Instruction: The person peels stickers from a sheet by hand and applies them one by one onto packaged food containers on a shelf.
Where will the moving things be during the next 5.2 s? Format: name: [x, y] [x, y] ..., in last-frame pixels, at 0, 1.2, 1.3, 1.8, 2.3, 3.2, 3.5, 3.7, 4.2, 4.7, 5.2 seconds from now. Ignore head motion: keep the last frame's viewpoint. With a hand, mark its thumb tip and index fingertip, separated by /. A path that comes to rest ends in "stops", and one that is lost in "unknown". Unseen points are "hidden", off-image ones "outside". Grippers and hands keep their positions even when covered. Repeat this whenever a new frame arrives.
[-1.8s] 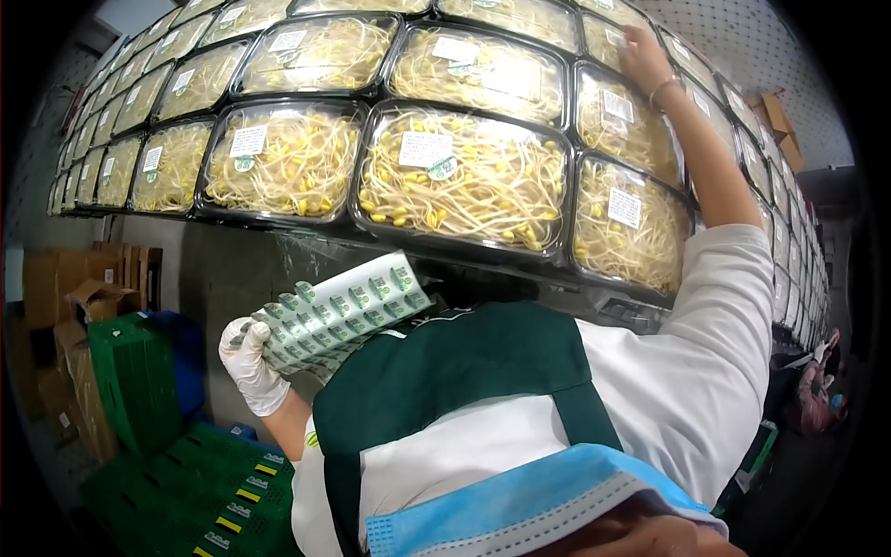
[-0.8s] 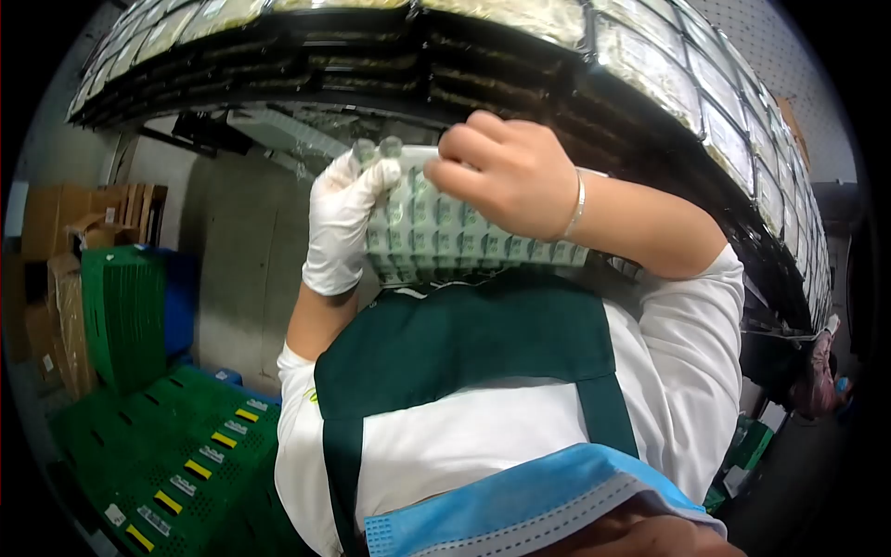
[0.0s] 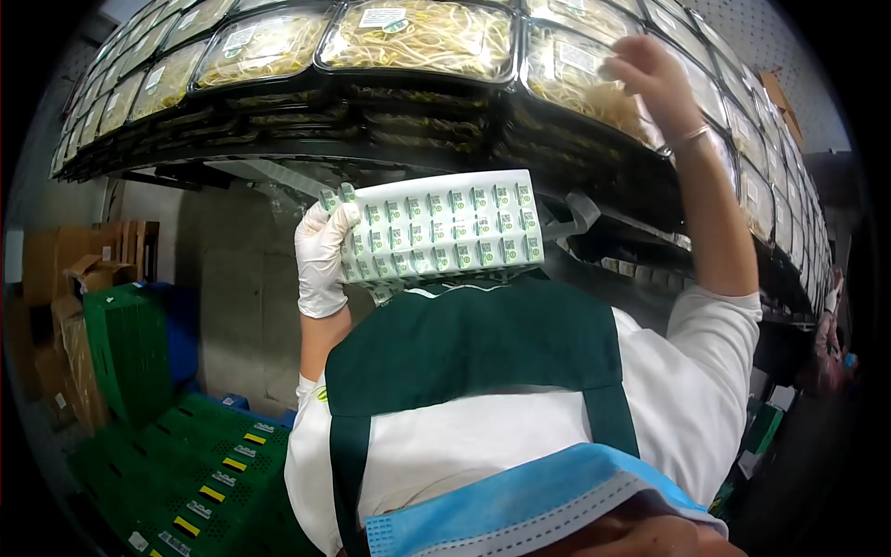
sheet of green stickers: [439, 230] [437, 238] [437, 235] [494, 203] [480, 203] [467, 211] [452, 242] [451, 282] [509, 327] [521, 320] [516, 288]
left hand: [352, 208]/[354, 200] [348, 208]/[347, 199] [349, 209]/[346, 201] [460, 169]/[466, 151] [422, 201]/[425, 188] [422, 237]/[420, 203] [368, 263]/[367, 251] [346, 314]/[337, 307] [433, 325]/[404, 293] [420, 306]/[405, 298] [437, 256]/[432, 252]
right hand: [612, 56]/[614, 43] [637, 25]/[651, 7] [604, 17]/outside [510, 111]/[490, 67] outside outside outside [585, 213]/[576, 175] [593, 258]/[592, 223] [610, 245]/[619, 240] [605, 246]/[593, 246]

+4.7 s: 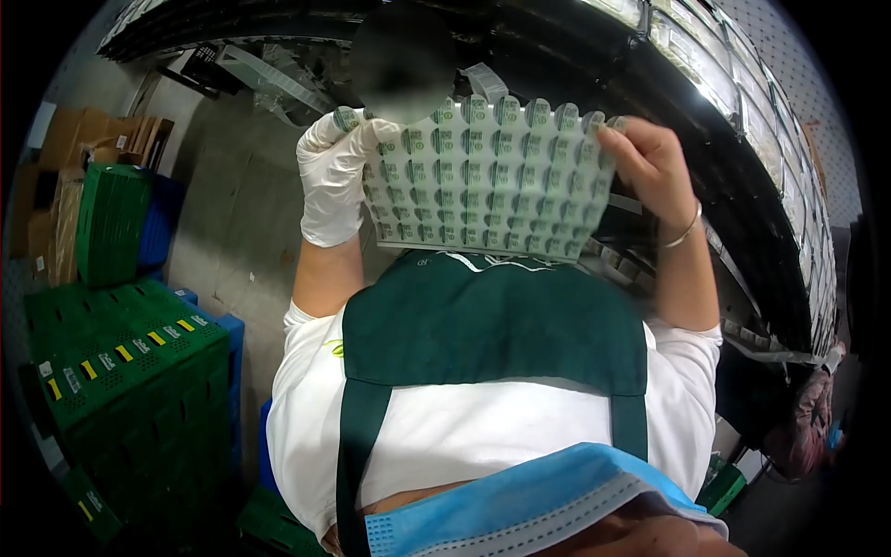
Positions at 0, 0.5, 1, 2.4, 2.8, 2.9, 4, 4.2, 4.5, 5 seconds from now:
sheet of green stickers: [487, 178] [491, 160] [490, 170] [471, 175] [466, 171] [466, 167] [459, 170] [456, 165] [468, 173] [572, 266]
left hand: [383, 127]/[372, 114] [417, 100]/[414, 94] [419, 110]/[417, 105] [380, 135]/[373, 134] [374, 145]/[367, 144] [374, 145]/[365, 145] [364, 160]/[361, 158] [363, 166]/[361, 162] [375, 178]/[371, 180] [531, 217]/[531, 205]
right hand: [600, 134]/[612, 141] [594, 131]/[580, 117] [665, 86]/[692, 32] [718, 41]/[748, 31] [702, 21]/[721, 11] [706, 21]/[729, 15] outside outside outside [630, 210]/[619, 172]

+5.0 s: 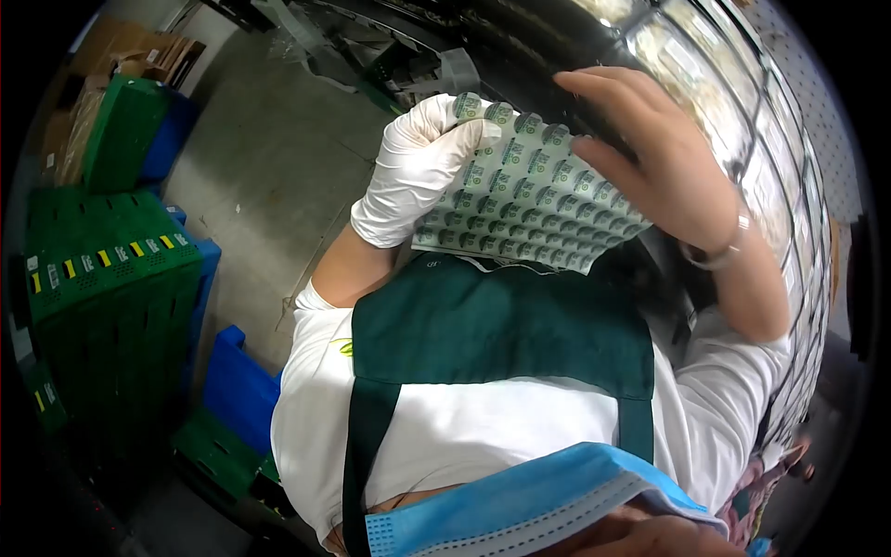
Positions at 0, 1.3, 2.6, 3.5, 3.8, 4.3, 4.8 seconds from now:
sheet of green stickers: [529, 192] [582, 207] [579, 192] [669, 213] [675, 256] [666, 336] [707, 308]
left hand: [489, 127]/[493, 119] [533, 128]/[532, 125] [511, 132]/[510, 123] [611, 175]/[605, 153] [689, 211]/[708, 195] [648, 306]/[661, 302] [695, 273]/[706, 269]
right hand: [597, 127]/[581, 76] [767, 164]/[794, 166] [770, 124]/[776, 125] [785, 92]/[790, 99] [733, 219]/[746, 188] [810, 279]/[811, 270] [803, 255]/[813, 256]

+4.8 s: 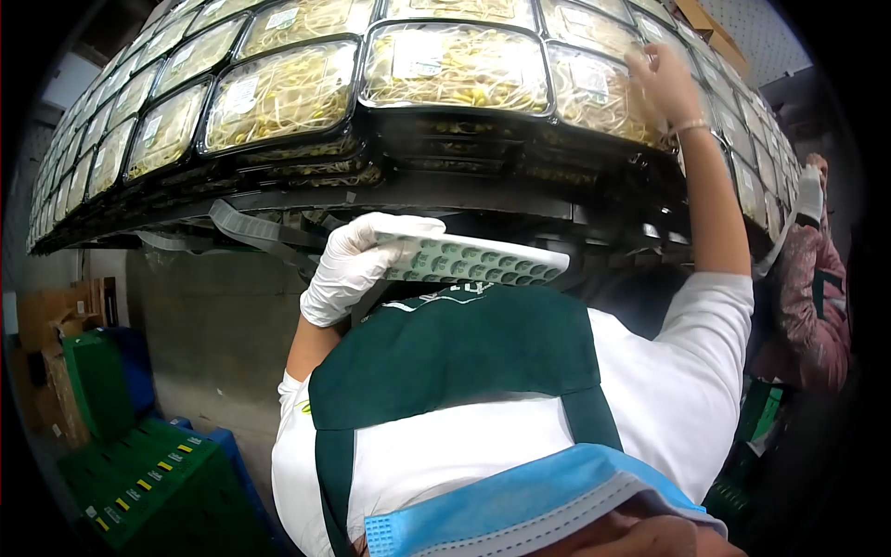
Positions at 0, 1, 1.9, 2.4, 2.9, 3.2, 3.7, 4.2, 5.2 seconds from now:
sheet of green stickers: [466, 260] [521, 213] [526, 248] [483, 217] [468, 207] [464, 203] [461, 206] [466, 223] [564, 232]
left hand: [410, 248]/[421, 231] [418, 227]/[406, 205] [439, 226]/[425, 217] [393, 207]/[381, 208] [385, 215]/[373, 223] [386, 220]/[377, 227] [392, 222]/[385, 225] [405, 253]/[395, 255] [528, 172]/[533, 169]
right hand: [619, 53]/[639, 42] [605, 160]/[593, 129] [578, 163]/[569, 151] outside outside outside outside [634, 17]/[636, 3] [572, 173]/[566, 158]

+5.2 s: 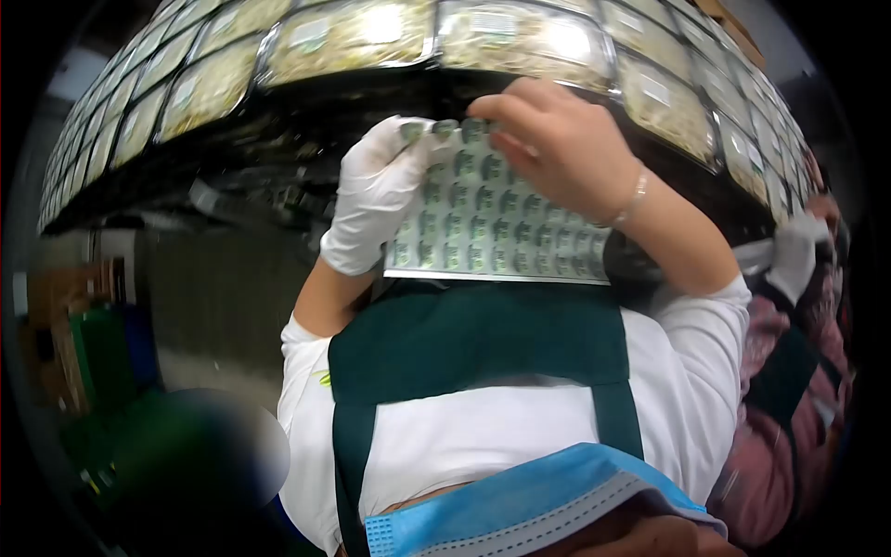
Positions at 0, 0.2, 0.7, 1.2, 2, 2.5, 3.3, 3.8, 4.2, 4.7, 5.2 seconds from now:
sheet of green stickers: [490, 216] [522, 218] [513, 206] [513, 221] [611, 317] [706, 421] [751, 360] [781, 367] [799, 335] [822, 285] [828, 259]
small round green sticker: hidden hidden hidden hidden [672, 372] [723, 434] [760, 369] [778, 371] [799, 343] [826, 287] hidden
left hand: [432, 137]/[446, 133] [468, 136]/[474, 135] [443, 143]/[443, 145] [436, 151]/[435, 151] [579, 292]/[591, 293] [713, 408]/[714, 407] [751, 345]/[753, 346] [782, 356]/[784, 357] [802, 324]/[802, 323] [824, 274]/[824, 273] [829, 256]/[828, 252]
right hand: [500, 134]/[484, 114] [541, 146]/[531, 139] [629, 30]/[650, 40] [666, 96]/[679, 91] [673, 373]/[692, 369] [726, 433]/[734, 432] [763, 369]/[769, 364] [779, 373]/[782, 370] [800, 344]/[802, 340] [828, 288]/[829, 285] [839, 231]/[841, 227]

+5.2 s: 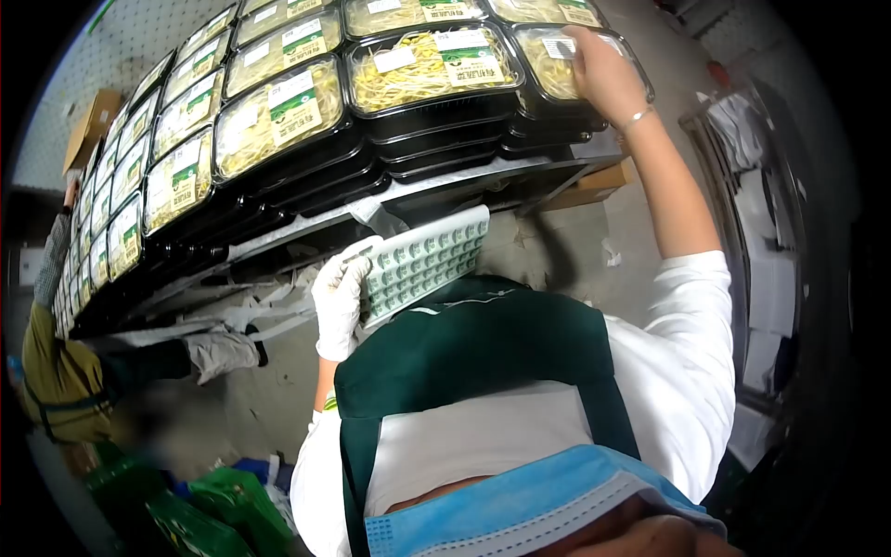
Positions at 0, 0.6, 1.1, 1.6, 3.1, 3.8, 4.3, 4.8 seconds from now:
sheet of green stickers: [425, 265] [442, 218] [416, 215] [443, 210] [296, 243] [252, 318] [258, 304] [278, 296]
left hand: [367, 262]/[371, 245] [367, 222]/[369, 204] [362, 186]/[365, 155] [409, 208]/[418, 189] [238, 275]/[236, 266] [204, 325]/[200, 323] [208, 308]/[205, 300] [225, 298]/[223, 295]
right hand: [574, 56]/[572, 30] outside outside [405, 130]/[405, 120] [330, 51]/[312, 37] [274, 231]/[294, 242] [256, 258]/[237, 262] [360, 104]/[343, 46]

